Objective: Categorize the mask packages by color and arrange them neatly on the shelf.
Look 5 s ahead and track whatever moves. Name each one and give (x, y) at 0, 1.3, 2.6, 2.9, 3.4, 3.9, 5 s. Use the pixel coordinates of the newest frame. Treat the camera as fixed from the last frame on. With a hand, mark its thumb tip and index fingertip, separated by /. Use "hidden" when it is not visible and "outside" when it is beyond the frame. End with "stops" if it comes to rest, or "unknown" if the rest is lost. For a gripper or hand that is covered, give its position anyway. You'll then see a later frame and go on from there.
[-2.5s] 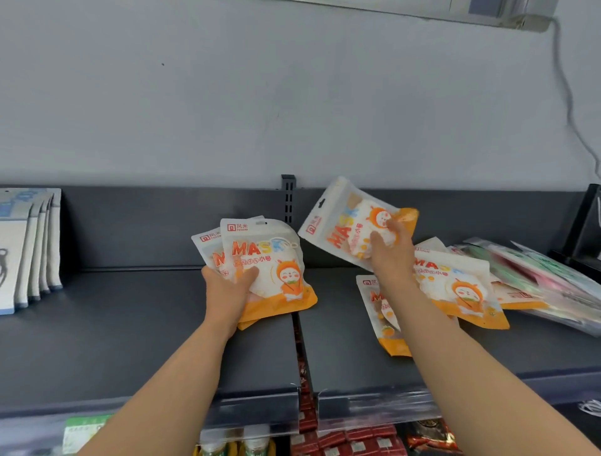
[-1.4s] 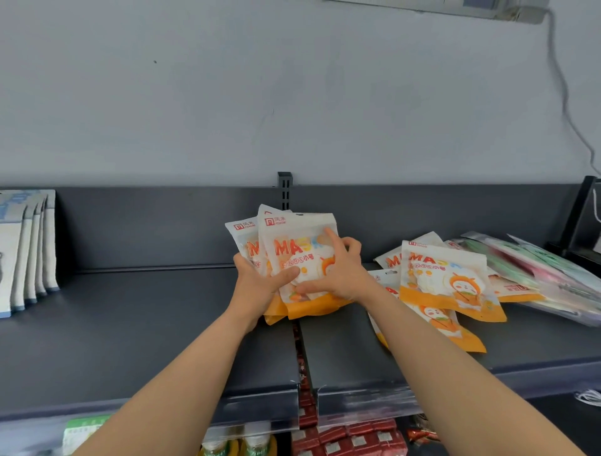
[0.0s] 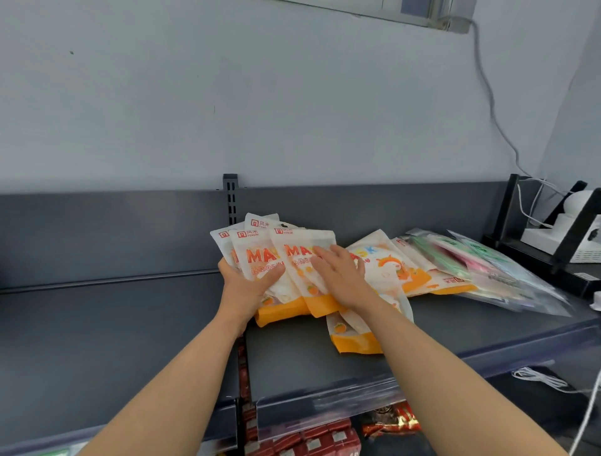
stack of orange and white mask packs: (263, 271) (268, 277) (281, 272) (281, 267) (286, 265) (285, 264) (285, 252)
orange and white mask pack: (312, 271) (291, 282) hidden hidden hidden hidden hidden
orange and white mask pack: (366, 324) (382, 291) (297, 274) (295, 270) (300, 265) (300, 266) hidden
orange and white mask pack: (385, 263) (385, 263) (385, 263) (385, 263) (371, 268) (383, 252) (296, 252)
left hand: (282, 267)/(242, 252) (267, 276)/(221, 256) (281, 274)/(232, 248) (289, 268)/(233, 238) (289, 265)/(236, 236) (289, 265)/(236, 237) (284, 270)/(274, 232)
right hand: (311, 260)/(313, 246) (361, 271)/(401, 231) (299, 251)/(309, 242) (311, 246)/(314, 246) (349, 269)/(382, 241) (370, 240)/(423, 216) (299, 240)/(297, 226)

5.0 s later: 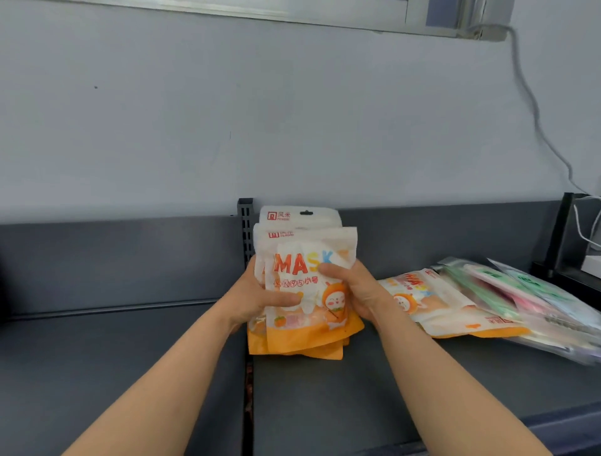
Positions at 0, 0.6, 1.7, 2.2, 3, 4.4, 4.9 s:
stack of orange and white mask packs: (300, 284) (296, 290) (281, 293) (271, 298) (119, 297) (96, 310) (81, 330)
orange and white mask pack: (310, 290) (297, 307) (286, 303) (276, 315) (40, 323) outside outside
left hand: (299, 306)/(289, 262) (288, 314)/(281, 272) (284, 303)/(275, 277) (266, 317)/(258, 283) (33, 322)/(15, 263) outside outside
right hand: (315, 272)/(314, 254) (306, 304)/(302, 270) (294, 296)/(291, 270) (285, 310)/(284, 273) (44, 317)/(98, 277) outside/(58, 297) outside/(16, 310)

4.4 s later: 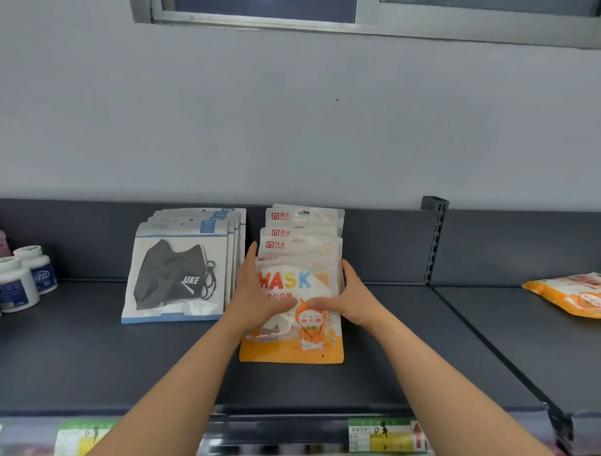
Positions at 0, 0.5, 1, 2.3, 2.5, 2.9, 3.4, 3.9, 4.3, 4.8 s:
stack of orange and white mask packs: (297, 282) (297, 297) (327, 258) stops
orange and white mask pack: (294, 310) (293, 337) (292, 340) hidden hidden hidden hidden hidden hidden hidden
orange and white mask pack: (571, 293) (571, 293) (571, 293) (542, 302) (546, 322) (525, 315) (501, 266) (519, 268) (514, 276) (480, 234)
orange and white mask pack: outside outside outside outside outside outside (566, 277) (525, 287) (537, 289) (513, 282)
left hand: (298, 302)/(259, 242) (296, 336)/(262, 263) (296, 284)/(270, 242) (564, 295)/(535, 275) (575, 300)/(526, 277) (580, 316)/(533, 299) (546, 281)/(522, 269) (586, 274)/(570, 266) (592, 312)/(552, 271) (528, 278)/(532, 284)
right hand: (304, 306)/(323, 265) (316, 316)/(334, 270) (324, 299)/(344, 259) (597, 308)/(579, 309) outside/(595, 319) outside outside (584, 262)/(579, 268) (588, 263)/(579, 267) (595, 297)/(584, 274)

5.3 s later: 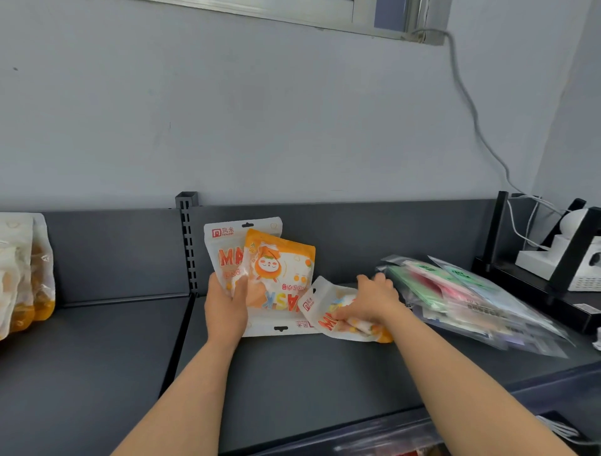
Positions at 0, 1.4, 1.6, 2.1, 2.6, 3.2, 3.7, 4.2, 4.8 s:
orange and white mask pack: (233, 246) (200, 237) (199, 242) (194, 247) (207, 248) (48, 241) outside outside outside
orange and white mask pack: (277, 282) (246, 274) (245, 278) (243, 280) (228, 266) (72, 256) outside outside outside
orange and white mask pack: (343, 312) (338, 309) (334, 312) (331, 303) (275, 282) (133, 274) outside outside outside
left hand: (243, 275)/(236, 268) (225, 260)/(207, 259) (221, 265)/(209, 265) (219, 269)/(208, 270) (259, 282)/(230, 264) (109, 271)/(59, 254) outside outside outside
right hand: (330, 314)/(357, 276) (332, 316)/(343, 296) (329, 305)/(347, 294) (315, 296)/(356, 293) (284, 274)/(300, 283) (166, 268)/(181, 270) outside outside outside

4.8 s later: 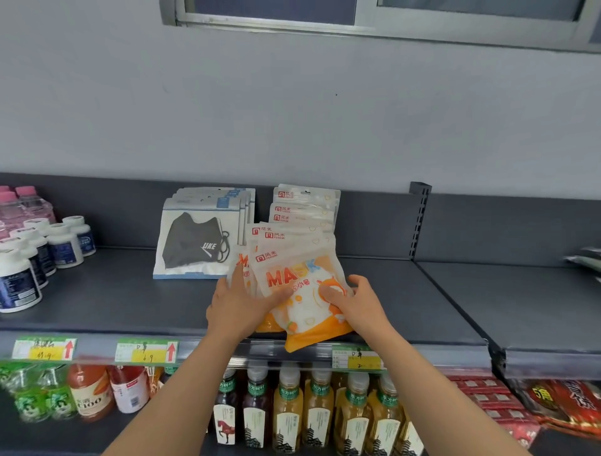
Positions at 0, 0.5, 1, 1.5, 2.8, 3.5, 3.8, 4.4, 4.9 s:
orange and white mask pack: (302, 293) (316, 280) (311, 282) (319, 286) hidden hidden hidden hidden hidden
clear bag of white face masks: outside outside outside outside outside outside outside outside (543, 250)
left hand: (293, 288)/(242, 258) (307, 309)/(249, 257) (296, 315)/(240, 256) (325, 258)/(300, 220) outside/(594, 240) (598, 250)/(550, 244) (584, 264)/(549, 255) (541, 259)/(529, 257) (463, 253)/(459, 244)
right hand: (322, 282)/(350, 269) (325, 283)/(351, 282) (325, 287)/(357, 277) (352, 269)/(373, 247) outside outside outside outside (592, 289)/(593, 262)

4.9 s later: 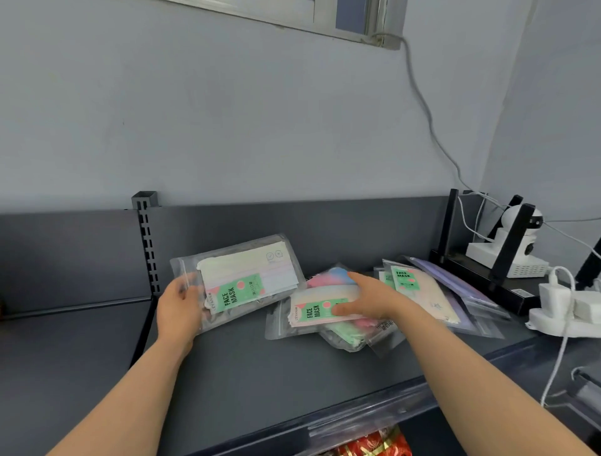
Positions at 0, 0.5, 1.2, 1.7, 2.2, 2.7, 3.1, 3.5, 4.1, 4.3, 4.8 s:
clear bag of white face masks: (244, 279) (229, 268) (233, 284) (223, 249) (225, 240) (229, 248) (218, 248) (216, 245) (211, 251) (234, 247) (260, 238)
clear bag of pale pastel face masks: (317, 308) (333, 292) (315, 266) (234, 279) (239, 275) (244, 280) (205, 278) (187, 275) hidden hidden hidden
clear bag of pink-blue masks: (331, 279) (331, 279) (331, 279) (341, 294) (341, 264) (292, 270) (259, 278) (245, 288) (236, 291) (238, 295) (275, 256)
clear bag of pink-green masks: (349, 334) (349, 334) (349, 334) (349, 334) (349, 334) (349, 334) (349, 334) (323, 314) (302, 284) (294, 290) (298, 289)
left hand: (194, 286)/(198, 272) (177, 293)/(178, 271) (197, 284)/(205, 270) (189, 287)/(189, 281) (192, 284)/(196, 278) (226, 279)/(224, 277) (200, 281)/(189, 285) (177, 281)/(169, 285) (198, 272)/(200, 287) (225, 274)/(217, 275) (251, 275)/(234, 260)
right hand: (331, 309)/(347, 271) (339, 293)/(355, 269) (324, 273)/(341, 250) (340, 286)/(359, 268) (351, 259)/(362, 261) (302, 279)/(304, 277) (318, 289)/(315, 296) (324, 310)/(341, 300) (320, 277)/(302, 253) (312, 273)/(287, 253) (329, 262)/(333, 239)

